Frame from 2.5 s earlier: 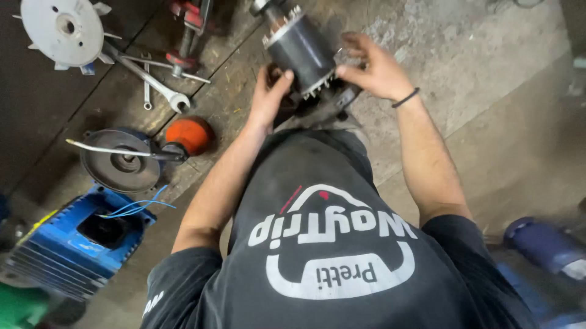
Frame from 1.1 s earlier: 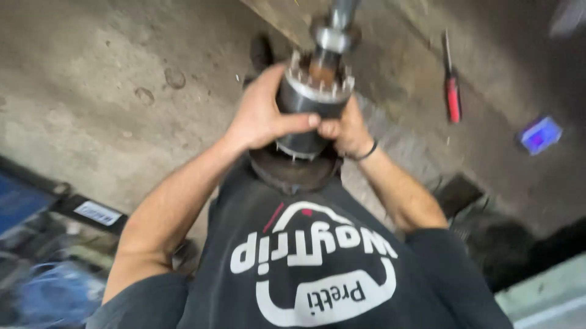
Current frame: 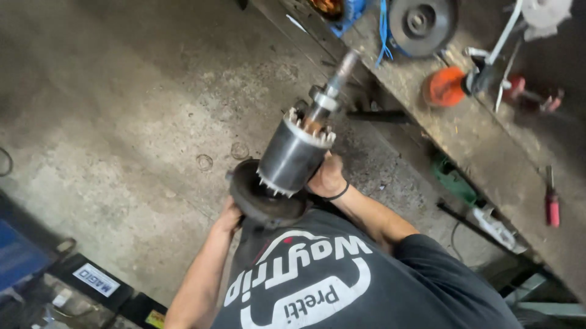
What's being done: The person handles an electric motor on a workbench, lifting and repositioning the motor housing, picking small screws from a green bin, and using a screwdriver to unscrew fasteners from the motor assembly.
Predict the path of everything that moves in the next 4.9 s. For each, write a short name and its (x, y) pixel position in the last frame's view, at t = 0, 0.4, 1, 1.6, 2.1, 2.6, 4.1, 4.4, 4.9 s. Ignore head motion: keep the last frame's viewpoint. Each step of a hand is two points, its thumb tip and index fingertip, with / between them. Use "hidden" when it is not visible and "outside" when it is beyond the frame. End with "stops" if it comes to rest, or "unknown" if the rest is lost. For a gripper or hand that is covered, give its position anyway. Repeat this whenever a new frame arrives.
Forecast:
motor rotor with shaft and end cover: (291, 157) (294, 184) (299, 159) (307, 155) (309, 154) (308, 155) (300, 148) stops
left hand: (253, 203)/(257, 184) (245, 209)/(251, 195) (239, 191)/(247, 169) (247, 178)/(257, 161) (248, 177)/(259, 160) (250, 176)/(262, 156) (259, 179)/(256, 149) (260, 177)/(256, 147) (262, 175)/(255, 144)
right hand: (329, 148)/(300, 132) (343, 146)/(287, 143) (322, 135)/(299, 131) (333, 134)/(311, 127) (328, 134)/(309, 126) (329, 133)/(309, 125) (322, 127)/(301, 117) (312, 128)/(293, 119) (314, 128)/(294, 121)

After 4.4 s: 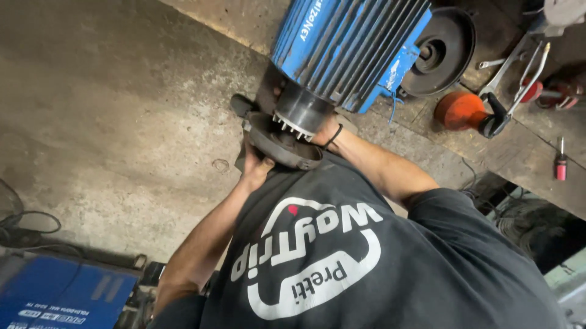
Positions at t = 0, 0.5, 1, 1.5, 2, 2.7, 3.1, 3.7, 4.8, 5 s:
motor rotor with shaft and end cover: (301, 112) (301, 116) (291, 114) (282, 126) (278, 115) (309, 82) (311, 81) stops
left hand: (273, 161)/(256, 127) (274, 157)/(253, 124) (268, 153)/(251, 119) (268, 140)/(257, 113) (258, 125)/(252, 100) (285, 94)/(275, 57) (283, 87)/(275, 51) (284, 79)/(282, 47) (288, 80)/(280, 41) (288, 77)/(281, 41)
right hand: (308, 88)/(283, 86) (310, 86)/(284, 87) (314, 111)/(304, 112) (324, 108)/(310, 108) (327, 137)/(317, 118) (332, 113)/(327, 101) (336, 111)/(331, 92) (338, 108)/(332, 92) (344, 110)/(331, 98) (344, 108)/(333, 95)

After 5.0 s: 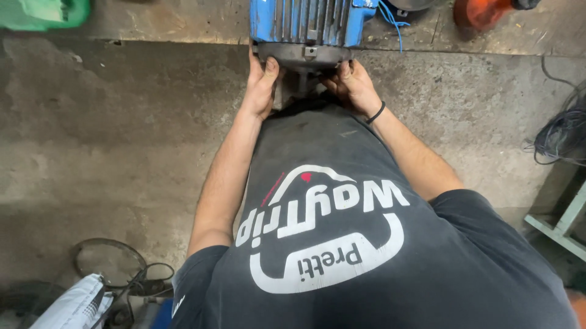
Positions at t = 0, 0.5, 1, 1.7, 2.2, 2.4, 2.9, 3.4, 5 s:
motor rotor with shaft and end cover: (303, 56) (304, 59) (306, 59) (297, 61) (297, 72) (293, 86) (376, 76) stops
left hand: (271, 60)/(255, 35) (266, 64)/(233, 24) (285, 72)/(245, 19) (279, 71)/(246, 17) (288, 81)/(243, 34) (271, 93)/(234, 42) unknown
right hand: (346, 65)/(331, 61) (328, 82)/(364, 30) (315, 80)/(378, 25) (317, 82)/(375, 31) (322, 92)/(374, 34) (322, 98)/(373, 45) (376, 65)/(398, 29) (425, 62)/(437, 38) (279, 83)/(284, 75)

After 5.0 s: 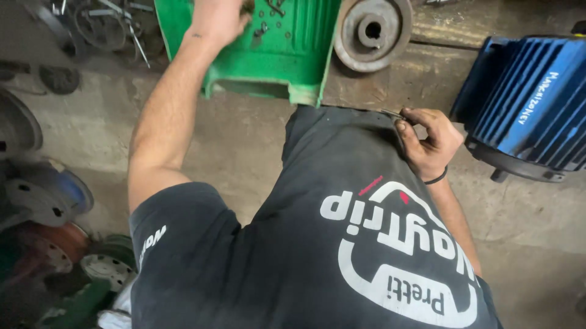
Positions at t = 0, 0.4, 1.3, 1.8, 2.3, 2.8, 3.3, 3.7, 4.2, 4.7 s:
dark steel bolt: (392, 113) (395, 114) (395, 122) (407, 121) (418, 130) (421, 145) (433, 142) (444, 144) (457, 142) (459, 140)
left hand: (253, 20)/(249, 6) (255, 29)/(256, 20) (376, 93)/(375, 97) (391, 112)/(401, 105) (405, 120)/(415, 113) (410, 134)/(419, 128) (429, 144)/(434, 133) (433, 146)/(435, 139) (466, 108)/(482, 99) (457, 129)/(486, 127)
right hand: (400, 120)/(409, 114) (401, 119)/(411, 116) (401, 133)/(413, 127) (410, 133)/(423, 129) (415, 140)/(429, 139) (419, 149)/(435, 147) (427, 152)/(444, 155) (441, 152)/(458, 155) (450, 153)/(455, 156) (452, 147)/(459, 150)

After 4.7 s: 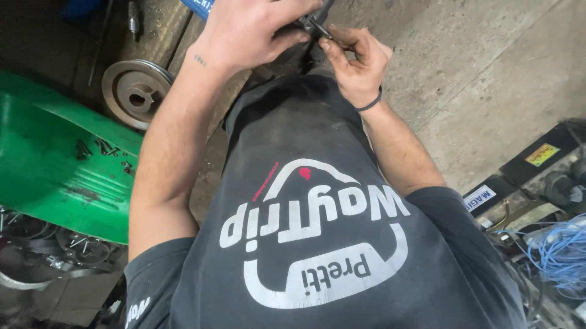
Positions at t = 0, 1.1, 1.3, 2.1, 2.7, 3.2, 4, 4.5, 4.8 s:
left hand: (296, 37)/(306, 5) (297, 32)/(303, 7) (299, 32)/(308, 8) (295, 33)/(295, 12) unknown
right hand: (323, 42)/(335, 33) (318, 31)/(338, 22) (316, 30)/(335, 27) (313, 31)/(335, 29) (314, 1)/(325, 9) outside outside outside (273, 70)/(284, 56)

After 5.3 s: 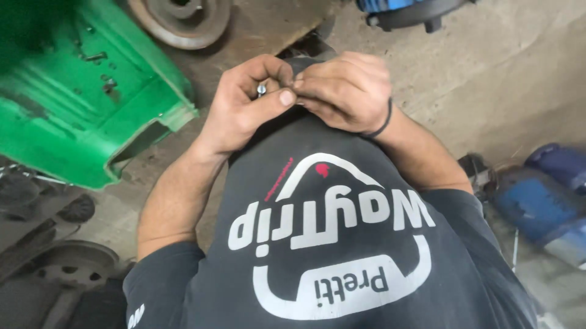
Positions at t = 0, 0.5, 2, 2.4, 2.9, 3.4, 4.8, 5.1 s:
dark steel bolt: (262, 90) (292, 49) (302, 72) (300, 63) (350, 80) (355, 49) (370, 51) (361, 49)
left hand: (291, 96)/(289, 87) (285, 58)/(293, 44) (306, 84)/(307, 69) (303, 80)/(299, 66) (337, 88)/(340, 77) (342, 53)/(345, 50) unknown
right hand: (296, 96)/(300, 83) (332, 89)/(346, 79) (314, 320)/(278, 271) (249, 277)/(248, 253) (354, 89)/(365, 77) (360, 63)/(362, 55) (371, 59)/(368, 57) (368, 53)/(360, 55)

